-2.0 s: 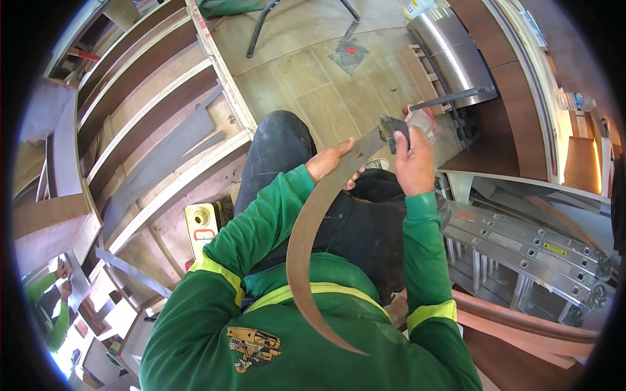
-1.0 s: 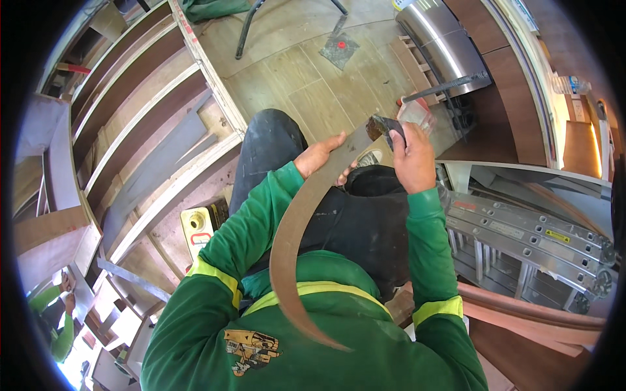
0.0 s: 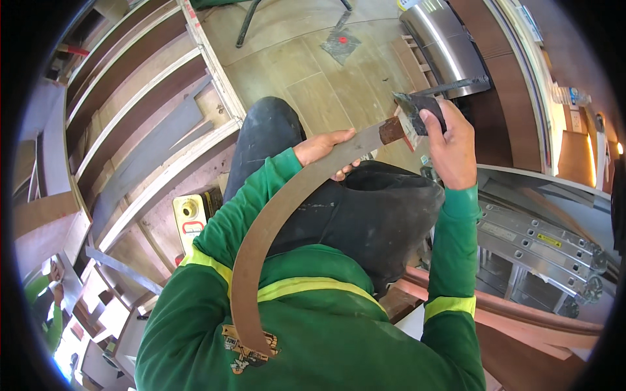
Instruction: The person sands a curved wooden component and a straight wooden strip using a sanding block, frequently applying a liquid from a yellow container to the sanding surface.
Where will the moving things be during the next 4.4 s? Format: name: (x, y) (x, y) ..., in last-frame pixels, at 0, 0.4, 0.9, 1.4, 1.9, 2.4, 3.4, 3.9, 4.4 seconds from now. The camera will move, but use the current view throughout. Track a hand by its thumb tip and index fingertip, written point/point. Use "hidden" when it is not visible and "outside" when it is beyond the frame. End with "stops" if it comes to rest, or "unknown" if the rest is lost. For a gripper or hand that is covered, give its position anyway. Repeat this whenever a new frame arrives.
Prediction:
long brown laminate strip: (274, 213) (275, 218) (278, 217) (285, 215) (306, 201) (314, 198) (321, 191) (329, 181) (329, 182)
small gray square spreader: (422, 111) (416, 119) (418, 128) (397, 135) (391, 134) (419, 123) (390, 138) (392, 138) (404, 130)
left hand: (351, 129)/(365, 148) (353, 124)/(367, 143) (355, 122)/(367, 147) (350, 125)/(363, 140) (350, 133)/(365, 135) (357, 158)/(365, 137) (347, 170)/(366, 134) (347, 171)/(359, 136) (350, 172)/(359, 143)
right hand: (424, 113)/(426, 107) (420, 121)/(419, 110) (424, 124)/(421, 116) (403, 132)/(400, 128) (397, 132)/(394, 126) (424, 121)/(423, 111) (398, 133)/(394, 128) (399, 134)/(396, 132) (409, 125)/(406, 122)

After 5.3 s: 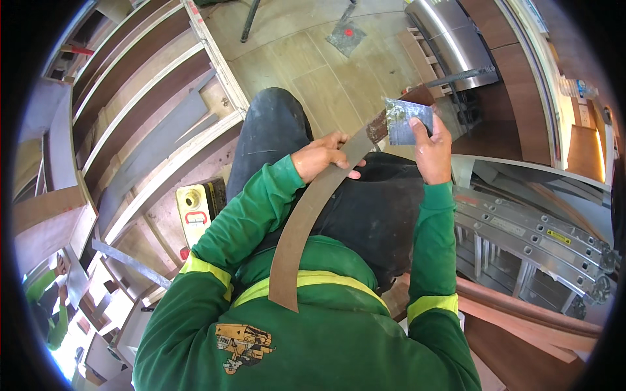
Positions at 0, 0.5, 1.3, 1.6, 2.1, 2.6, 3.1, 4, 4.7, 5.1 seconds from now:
long brown laminate strip: (332, 176) (330, 176) (329, 173) (329, 164) (329, 156) (332, 151) (341, 136) (337, 139) (334, 147) (328, 151)
small gray square spreader: (408, 122) (400, 125) (402, 122) (396, 119) (385, 128) (376, 133) (368, 117) (400, 118) (370, 136) (401, 118)
left hand: (349, 162)/(360, 142) (347, 165)/(359, 138) (345, 160)/(359, 136) (343, 142)/(353, 134) (336, 130)/(351, 135) (335, 131)/(350, 134) (335, 149)/(349, 132) (327, 158)/(348, 122) (321, 164)/(345, 129) (319, 165)/(345, 129)
right hand: (414, 118)/(412, 114) (407, 120)/(405, 116) (406, 119)/(406, 116) (402, 117)/(400, 113) (392, 122)/(391, 117) (382, 127)/(382, 127) (374, 133)/(377, 124) (408, 115)/(405, 112) (383, 130)/(382, 125) (408, 113)/(406, 108)

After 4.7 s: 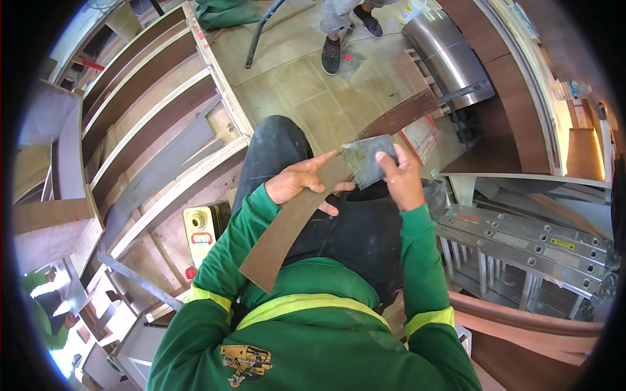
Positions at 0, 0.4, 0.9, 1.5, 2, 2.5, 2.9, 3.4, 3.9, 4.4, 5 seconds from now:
long brown laminate strip: (335, 171) (329, 176) (291, 181) (242, 193) (238, 199) (251, 194) (272, 170) (277, 176) (268, 186) (273, 181) (269, 185)
small gray square spreader: (370, 159) (399, 140) (366, 135) (330, 73) (320, 75) (297, 125) (298, 140) (290, 155) (280, 168) (317, 150) (311, 160)
left hand: (322, 188)/(345, 153) (320, 189)/(344, 153) (282, 206)/(303, 160) (233, 226)/(243, 172) (228, 231)/(240, 174) (245, 212)/(256, 159) (271, 191)/(275, 146) (283, 217)/(284, 170) (270, 219)/(277, 159) (266, 216)/(279, 169) (250, 207)/(277, 167)
right hand: (381, 153)/(381, 148) (405, 135)/(404, 130) (374, 130)/(373, 127) (337, 64)/(338, 65) (326, 64)/(325, 63) (300, 113)/(299, 111) (302, 131)/(306, 128) (311, 162)/(303, 149) (303, 194)/(278, 171) (328, 150)/(331, 147) (321, 145)/(323, 139)

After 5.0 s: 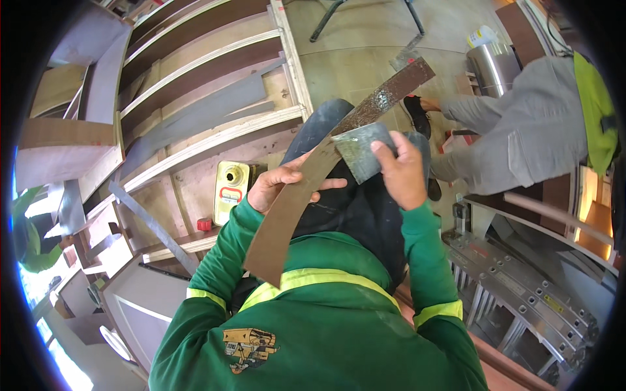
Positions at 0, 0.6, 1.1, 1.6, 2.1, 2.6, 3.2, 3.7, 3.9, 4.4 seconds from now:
long brown laminate strip: (321, 161) (316, 163) (304, 166) (306, 164) (304, 164) (305, 167) (313, 167) (355, 159) (369, 172) (407, 189)
small gray square spreader: (365, 151) (371, 142) (375, 137) (379, 145) (381, 138) (369, 135) (379, 127) (403, 157) (402, 177) (370, 193)
left hand: (298, 177)/(331, 146) (286, 182)/(325, 150) (271, 184)/(315, 156) (274, 183)/(316, 153) (270, 185)/(312, 154) (274, 187)/(316, 155) (294, 183)/(327, 153) (327, 175)/(348, 163) (344, 171)/(362, 169) (365, 187)/(379, 196)
right hand: (380, 139)/(381, 134) (383, 135)/(384, 133) (389, 130)/(391, 125) (391, 137)/(392, 132) (392, 131)/(394, 128) (382, 126)/(385, 123) (391, 124)/(402, 116) (420, 159)/(426, 152) (412, 180)/(413, 171) (386, 194)/(387, 191)

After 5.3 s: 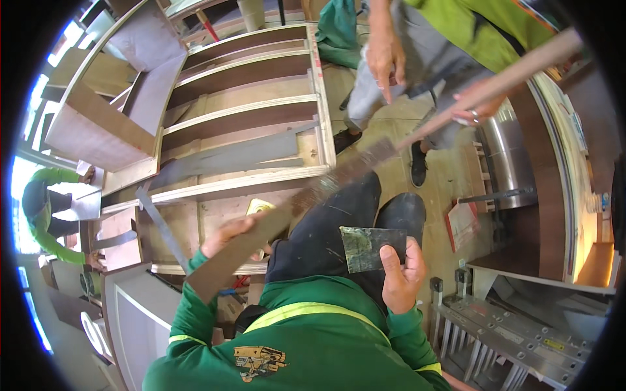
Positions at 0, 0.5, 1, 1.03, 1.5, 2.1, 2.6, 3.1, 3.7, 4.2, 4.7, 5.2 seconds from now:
long brown laminate strip: (298, 203) (310, 149) (315, 153) (313, 153) (322, 150) (322, 150) (329, 148) stops
small gray square spreader: (373, 248) (351, 227) (378, 221) (379, 219) (360, 141) (335, 151) (350, 137) (364, 135) (384, 151) (381, 153) (330, 193) (375, 220)
yellow metal can with red handle: (259, 217) (259, 217) (259, 217) (259, 217) (259, 217) (259, 217) (259, 217) (259, 217) (261, 230) (247, 215) (216, 212) (298, 250)
left hand: (254, 217)/(272, 214) (286, 161)/(299, 159) (286, 160)/(299, 170) (285, 159)/(298, 170) (299, 165)/(307, 166) (306, 172)/(310, 167) (310, 173)/(308, 163) (299, 150)/(297, 158) (281, 264)/(235, 235) (261, 232)/(246, 220) (231, 241)/(195, 212) (272, 289)/(253, 232)
right hand: (387, 247)/(387, 239) (365, 224)/(365, 218) (392, 218)/(389, 215) (392, 215)/(390, 212) (365, 139)/(366, 132) (338, 158)/(333, 151) (354, 139)/(354, 129) (369, 137)/(377, 129) (395, 156)/(396, 150) (393, 157)/(394, 152) (342, 184)/(338, 176) (388, 210)/(382, 206)

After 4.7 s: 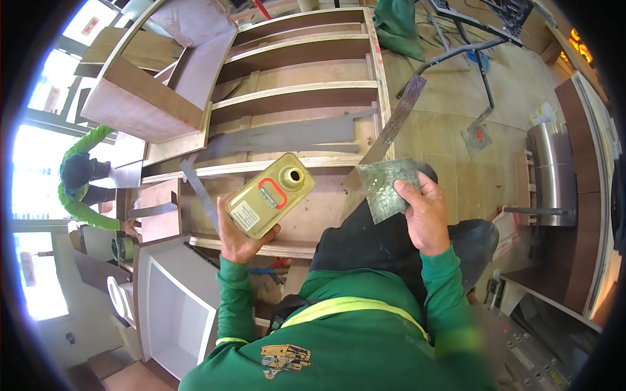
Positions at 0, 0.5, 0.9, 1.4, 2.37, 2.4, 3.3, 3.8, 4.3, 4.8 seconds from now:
small gray square spreader: (388, 188) (430, 221) (431, 234) (428, 236) (411, 230) (407, 230) (378, 231) (403, 198) (429, 172) (433, 158)
yellow metal can with red handle: (269, 196) (344, 246) (381, 251) (394, 242) (355, 240) (350, 239) (298, 234) (242, 201) (265, 191) (276, 213)
left hand: (279, 225)/(243, 193) (318, 280)/(307, 221) (357, 278)/(358, 221) (372, 268)/(378, 212) (341, 275)/(325, 215) (336, 274)/(320, 213) (299, 269)/(270, 215) (254, 222)/(220, 202) (273, 201)/(248, 199) (292, 226)/(263, 222)
right hand: (402, 180)/(397, 170) (444, 213)/(438, 208) (442, 230)/(436, 222) (438, 230)/(431, 222) (423, 224)/(416, 214) (421, 223)/(415, 213) (389, 223)/(383, 213) (418, 194)/(407, 179) (442, 174)/(438, 164) (445, 161)/(445, 155)

